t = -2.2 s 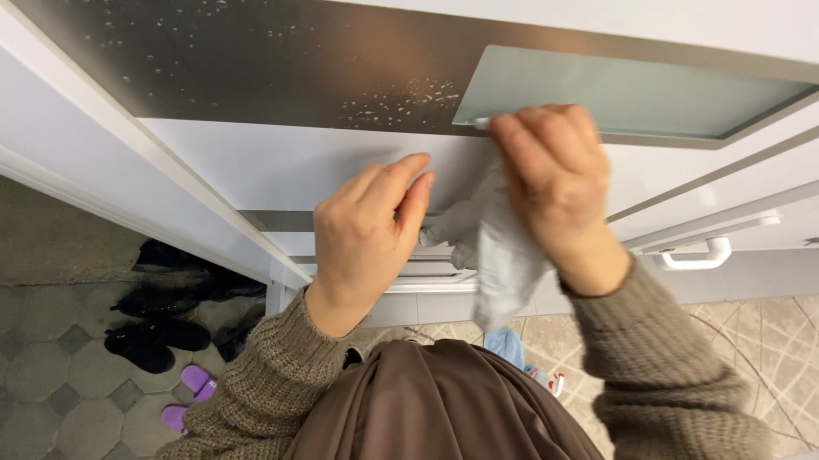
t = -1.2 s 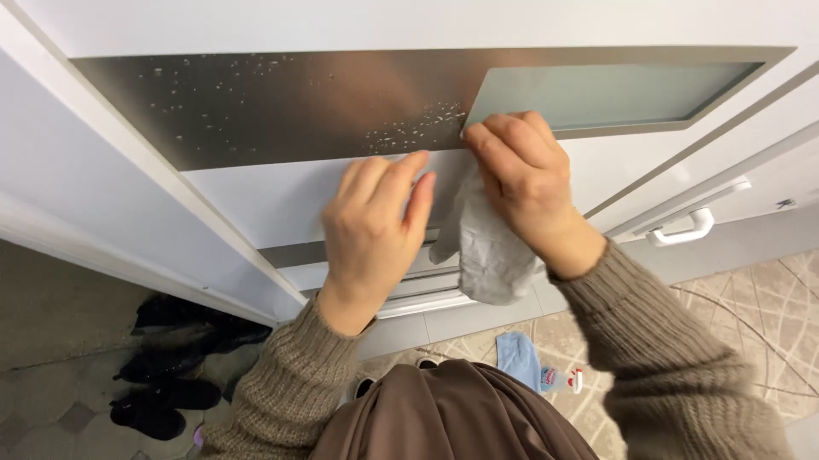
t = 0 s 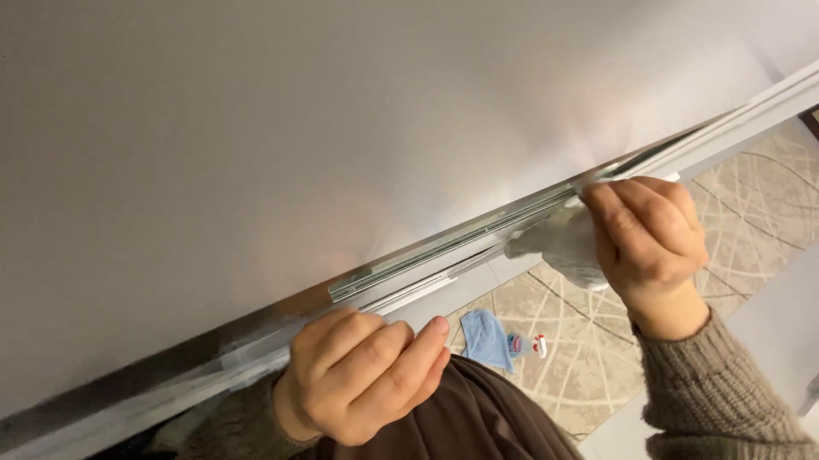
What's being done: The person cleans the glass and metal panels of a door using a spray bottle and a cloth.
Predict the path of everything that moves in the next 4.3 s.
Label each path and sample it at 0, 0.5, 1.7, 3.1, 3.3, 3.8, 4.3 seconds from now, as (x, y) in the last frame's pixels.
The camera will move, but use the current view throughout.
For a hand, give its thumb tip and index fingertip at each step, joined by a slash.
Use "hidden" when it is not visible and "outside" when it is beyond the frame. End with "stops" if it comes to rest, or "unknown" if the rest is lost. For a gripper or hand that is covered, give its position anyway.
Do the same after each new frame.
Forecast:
white cloth: (569, 245) (547, 264) (544, 286) (421, 389) (400, 385) (392, 394) (383, 459)
left hand: (453, 343)/(449, 325) (465, 342)/(460, 313) (394, 353)/(390, 325) (281, 438)/(284, 417) (278, 442)/(283, 420) (324, 459)/(335, 443) (375, 433)/(370, 410)
right hand: (600, 179)/(596, 178) (571, 187)/(571, 185) (568, 178)/(571, 177) (398, 254)/(394, 260) (394, 245)/(387, 255) (369, 290)/(373, 282) (412, 338)/(411, 327)

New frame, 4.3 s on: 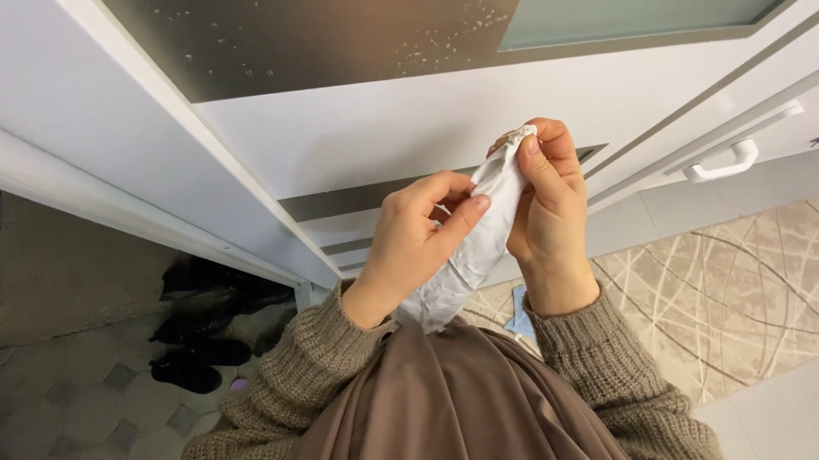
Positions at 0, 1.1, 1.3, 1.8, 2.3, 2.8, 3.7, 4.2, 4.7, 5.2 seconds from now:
white cloth: (476, 236) (537, 278) (558, 221) (576, 258) (567, 236) (563, 195) (555, 197) (534, 199) (517, 210) (526, 195)
left hand: (481, 198)/(477, 189) (531, 246)/(529, 251) (543, 240)/(545, 236) (555, 227)/(557, 224) (545, 207)/(551, 207) (541, 206)/(540, 196) (541, 219)/(541, 209) (525, 226)/(524, 217) (510, 214)/(504, 201) (541, 211)/(539, 202)
right hand: (527, 135)/(524, 134) (548, 259)/(545, 250) (545, 261)/(549, 230) (561, 229)/(559, 227) (550, 214)/(555, 209) (566, 159)/(561, 164) (567, 162)/(563, 168) (536, 171)/(530, 173) (521, 174)/(515, 176) (517, 177)/(519, 176)

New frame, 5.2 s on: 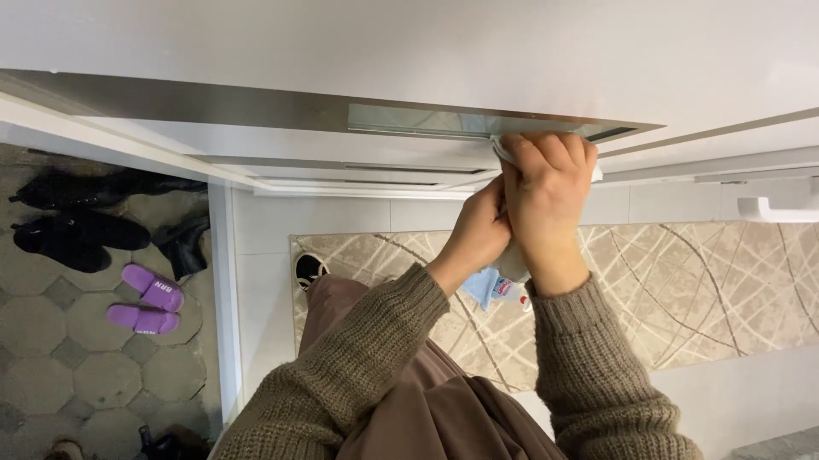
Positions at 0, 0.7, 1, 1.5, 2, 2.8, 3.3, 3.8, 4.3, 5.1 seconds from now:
white cloth: (507, 172) (504, 184) (508, 157) (475, 171) (546, 202) (532, 254) (548, 227) (553, 194) (545, 193) (516, 182)
left hand: (520, 198)/(523, 182) (491, 141)/(490, 140) (485, 143)/(482, 149) (463, 162)/(464, 140) (408, 197)/(410, 178) (537, 189)/(540, 184) (535, 168)/(529, 175) (529, 176)/(525, 166) (524, 184)/(523, 175) (472, 209)/(470, 198)
right hand: (502, 144)/(506, 144) (520, 144)/(521, 142) (512, 141)/(508, 142) (477, 147)/(470, 138) (567, 152)/(560, 147) (533, 202)/(546, 180) (569, 174)/(573, 169) (594, 142)/(585, 144) (585, 140)/(575, 140) (556, 143)/(546, 137)

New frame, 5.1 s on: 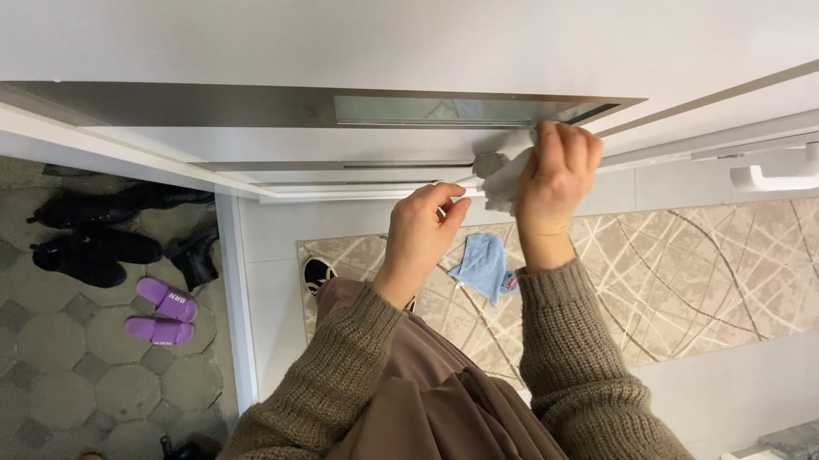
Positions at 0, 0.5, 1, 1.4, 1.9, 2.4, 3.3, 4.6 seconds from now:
white cloth: (508, 172) (490, 180) (496, 182) (383, 188) (327, 177) (331, 191) (332, 172) (335, 177)
left hand: (467, 202)/(464, 191) (448, 216)/(445, 207) (370, 211)/(370, 203) (323, 195)/(324, 186) (299, 208)/(303, 201) (310, 202)/(314, 199) (302, 199)/(299, 204) (319, 199)/(317, 200)
right hand: (544, 131)/(534, 126) (530, 131)/(524, 124) (539, 130)/(534, 126) (423, 137)/(416, 127) (360, 138)/(351, 134) (359, 133)/(366, 125) (348, 130)/(366, 120) (364, 144)/(368, 129)

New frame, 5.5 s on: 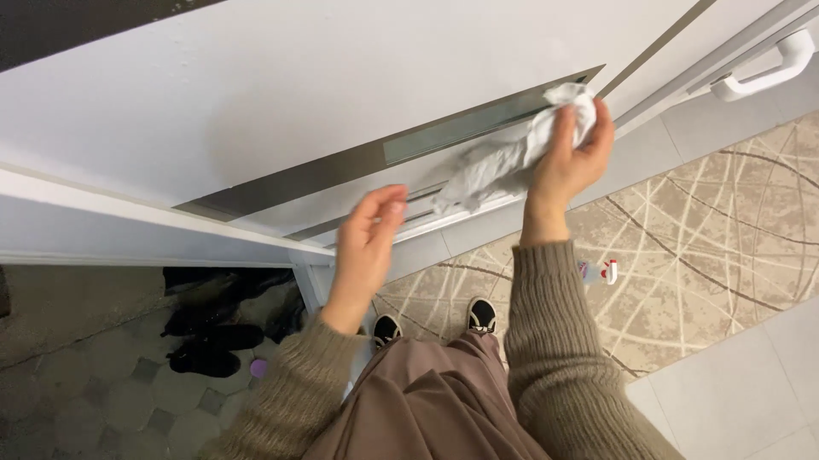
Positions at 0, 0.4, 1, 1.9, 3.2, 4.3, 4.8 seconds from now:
white cloth: (522, 151) (430, 175) (438, 168) (514, 142) (513, 152) (478, 243) (483, 235)
left hand: (397, 204)/(403, 187) (373, 193)/(378, 180) (347, 198)/(352, 189) (342, 222)/(350, 216) (352, 267)/(357, 259) (451, 269)/(452, 271) (459, 226)/(458, 223)
right hand: (555, 109)/(588, 99) (469, 136)/(488, 115) (490, 131)/(492, 116) (513, 119)/(530, 118) (545, 124)/(554, 102) (512, 230)/(506, 233) (488, 224)/(486, 215)

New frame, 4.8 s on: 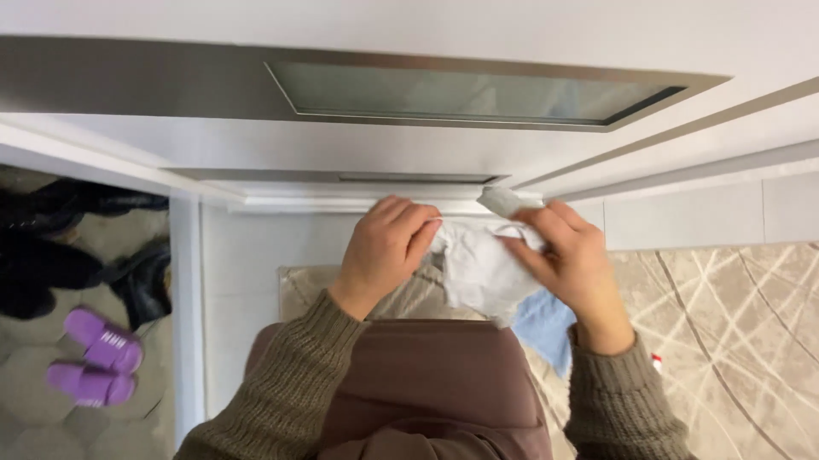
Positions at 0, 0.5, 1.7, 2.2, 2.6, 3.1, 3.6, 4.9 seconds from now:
white cloth: (486, 266) (467, 250) (487, 281) (589, 210) (585, 206) (575, 200) (561, 213) (482, 213)
left hand: (442, 227)/(443, 219) (458, 216)/(454, 225) (504, 240)/(501, 249) (527, 170)/(547, 149) (510, 168)/(545, 140) (524, 169)/(567, 146) (536, 157)/(577, 140) (302, 147)/(254, 108)
right hand: (507, 244)/(512, 223) (454, 271)/(470, 243) (507, 237)/(520, 233) (610, 119)/(606, 128) (614, 117)/(600, 128) (607, 124)/(608, 128) (610, 125)/(597, 132) (561, 137)/(541, 127)

